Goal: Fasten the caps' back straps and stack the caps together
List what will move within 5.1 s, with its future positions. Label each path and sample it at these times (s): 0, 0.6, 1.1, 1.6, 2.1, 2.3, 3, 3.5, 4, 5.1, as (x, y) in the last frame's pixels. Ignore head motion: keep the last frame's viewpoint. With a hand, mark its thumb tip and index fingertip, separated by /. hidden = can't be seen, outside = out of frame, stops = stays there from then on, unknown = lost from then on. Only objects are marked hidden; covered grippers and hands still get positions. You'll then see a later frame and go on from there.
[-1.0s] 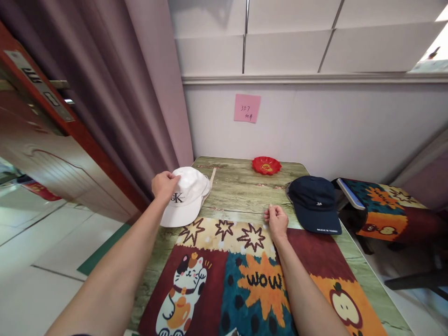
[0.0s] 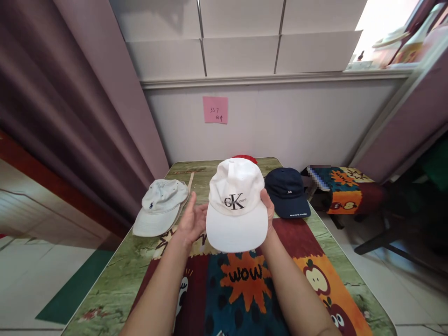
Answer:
white CK logo cap: (237, 204) (231, 221) (234, 219) (229, 201) (238, 205) (236, 205) (227, 215) stops
left hand: (195, 190)/(212, 198) (190, 196)/(218, 185) (203, 185)/(220, 187) (210, 188)/(209, 189) (210, 209)/(213, 198) (219, 210)/(222, 207) (218, 215)/(216, 203) (220, 212)/(214, 210) (224, 211)/(217, 211) (217, 206)/(213, 208)
right hand: (262, 189)/(238, 184) (270, 192)/(243, 185) (255, 184)/(244, 187) (251, 196)/(251, 196) (261, 192)/(254, 190) (238, 203)/(238, 198) (237, 215)/(235, 211) (236, 200)/(233, 204) (226, 204)/(224, 207) (230, 205)/(228, 208)

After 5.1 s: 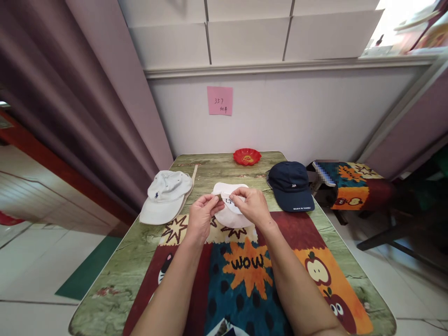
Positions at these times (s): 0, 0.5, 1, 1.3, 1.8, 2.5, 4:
left hand: (220, 197)/(216, 198) (222, 199)/(218, 199) (223, 200)/(219, 201) (223, 200)/(218, 200) (226, 202)/(222, 200) (219, 200)/(215, 200) (225, 204)/(224, 194)
right hand: (232, 196)/(231, 199) (232, 198)/(231, 202) (232, 199)/(231, 200) (239, 200)/(235, 201) (234, 201)/(230, 202) (238, 204)/(236, 206) (227, 203)/(225, 204)

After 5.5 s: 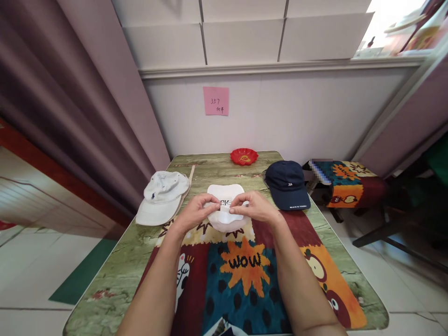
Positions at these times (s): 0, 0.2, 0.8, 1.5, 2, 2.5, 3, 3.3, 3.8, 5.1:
white CK logo cap: (226, 207) (226, 207) (228, 208) (214, 209) (218, 203) (220, 200) (216, 208) (216, 215) (224, 208) (220, 183)
left hand: (220, 205)/(221, 207) (218, 205)/(220, 206) (212, 209)/(215, 200) (172, 190)/(201, 179) (192, 188)/(217, 180) (188, 189)/(214, 179) (171, 199)/(217, 181) (172, 200)/(214, 182) (176, 193)/(217, 178) (201, 178)/(209, 172)
right hand: (230, 210)/(233, 212) (231, 206)/(235, 212) (245, 208)/(240, 204) (238, 185)/(231, 183) (249, 180)/(223, 178) (242, 182)/(222, 183) (244, 181)/(218, 181) (257, 183)/(223, 180) (250, 182)/(229, 179) (249, 174)/(232, 174)

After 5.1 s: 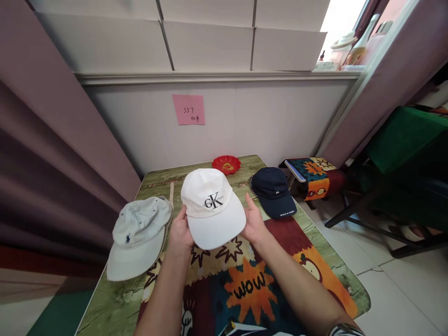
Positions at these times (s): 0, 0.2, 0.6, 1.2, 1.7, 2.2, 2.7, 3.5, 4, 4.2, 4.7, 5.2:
white CK logo cap: (212, 207) (206, 204) (228, 195) (274, 182) (276, 186) (276, 188) (274, 190) (270, 188) stops
white cap with polo player logo: (139, 235) (139, 235) (139, 235) (139, 235) (139, 235) (139, 235) (139, 235) (139, 235) (141, 237) (140, 232) (174, 220) (212, 228)
left hand: (188, 205)/(196, 195) (183, 203)/(189, 194) (201, 214)/(212, 212) (221, 244)/(223, 242) (220, 246)/(223, 244) (220, 246)/(223, 244) (221, 248)/(223, 246) (214, 243)/(216, 242) (131, 220)/(128, 225) (125, 215)/(123, 220) (145, 195)/(140, 200) (166, 215)/(192, 215)
right hand: (244, 194)/(225, 197) (235, 214)/(232, 207) (252, 209)/(252, 195) (292, 197)/(291, 193) (294, 205)/(297, 203) (293, 206)/(300, 203) (289, 207)/(298, 205) (274, 213)/(292, 202) unknown

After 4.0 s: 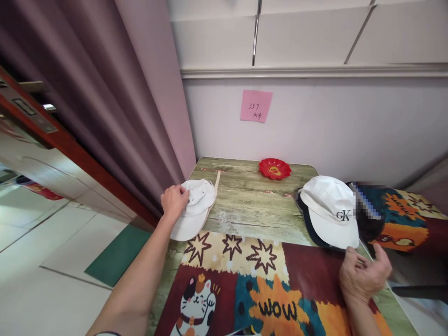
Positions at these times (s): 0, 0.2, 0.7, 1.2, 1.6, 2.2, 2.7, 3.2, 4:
white cap with polo player logo: (192, 207) (193, 204) (230, 207) (256, 228) (250, 238) (262, 206) (261, 221) (248, 229) (249, 227)
left hand: (189, 191)/(185, 194) (187, 186)/(185, 190) (213, 177)/(208, 180) (221, 199)/(240, 207) (211, 202)/(234, 198) (235, 185)/(241, 185) (241, 189)/(241, 189) (244, 214)/(242, 214) (250, 209)/(251, 205)

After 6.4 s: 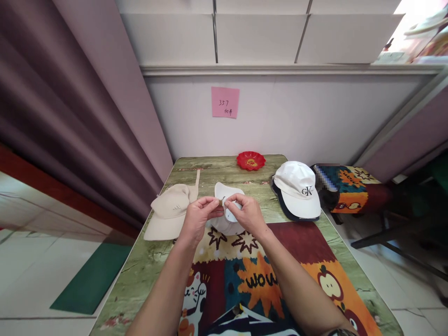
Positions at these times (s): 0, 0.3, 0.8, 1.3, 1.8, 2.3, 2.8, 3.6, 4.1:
left hand: (221, 201)/(219, 202) (221, 202)/(219, 202) (222, 203)/(218, 204) (225, 205)/(222, 205) (224, 204)/(220, 204) (232, 208)/(228, 207) (235, 209)/(238, 206) (227, 206)/(229, 206) (227, 210)/(228, 207)
right hand: (228, 202)/(227, 205) (232, 203)/(231, 205) (230, 206)/(229, 205) (229, 207)/(230, 210) (235, 208)/(236, 211) (230, 212)/(233, 208) (235, 207)/(235, 208) (238, 205)/(239, 208) (238, 206)/(239, 208)

